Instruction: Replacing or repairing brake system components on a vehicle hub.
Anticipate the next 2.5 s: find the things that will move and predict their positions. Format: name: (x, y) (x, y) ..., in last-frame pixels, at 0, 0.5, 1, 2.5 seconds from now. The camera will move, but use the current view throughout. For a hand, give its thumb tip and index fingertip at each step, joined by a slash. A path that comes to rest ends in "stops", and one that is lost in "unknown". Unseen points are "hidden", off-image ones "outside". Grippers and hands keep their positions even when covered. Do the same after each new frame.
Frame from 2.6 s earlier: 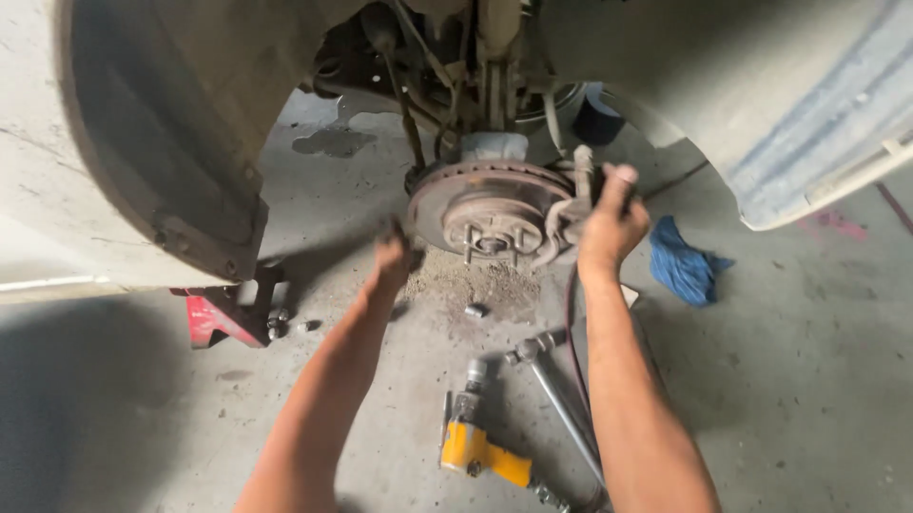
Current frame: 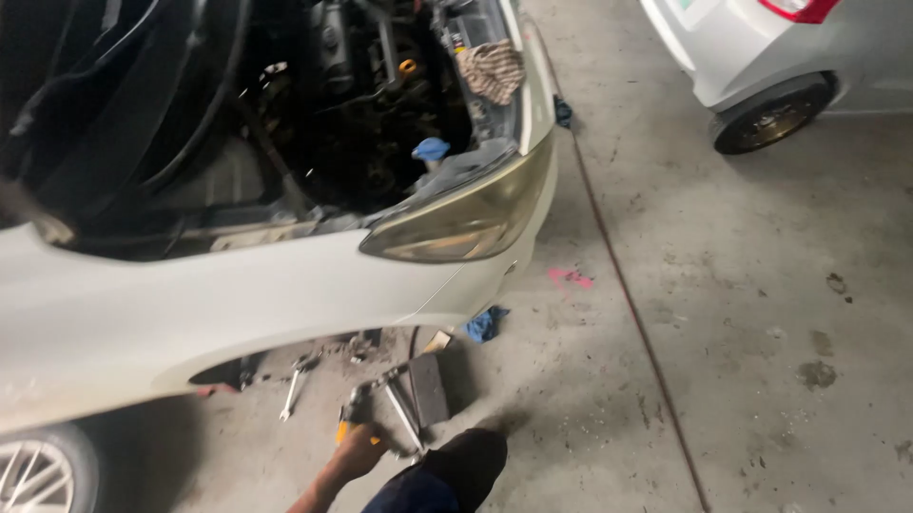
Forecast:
brown checkered rag: (492, 70) (511, 58) (621, 45) outside
left hand: (387, 442)/(382, 436) (504, 75)/(494, 79) (609, 57)/(600, 56) outside

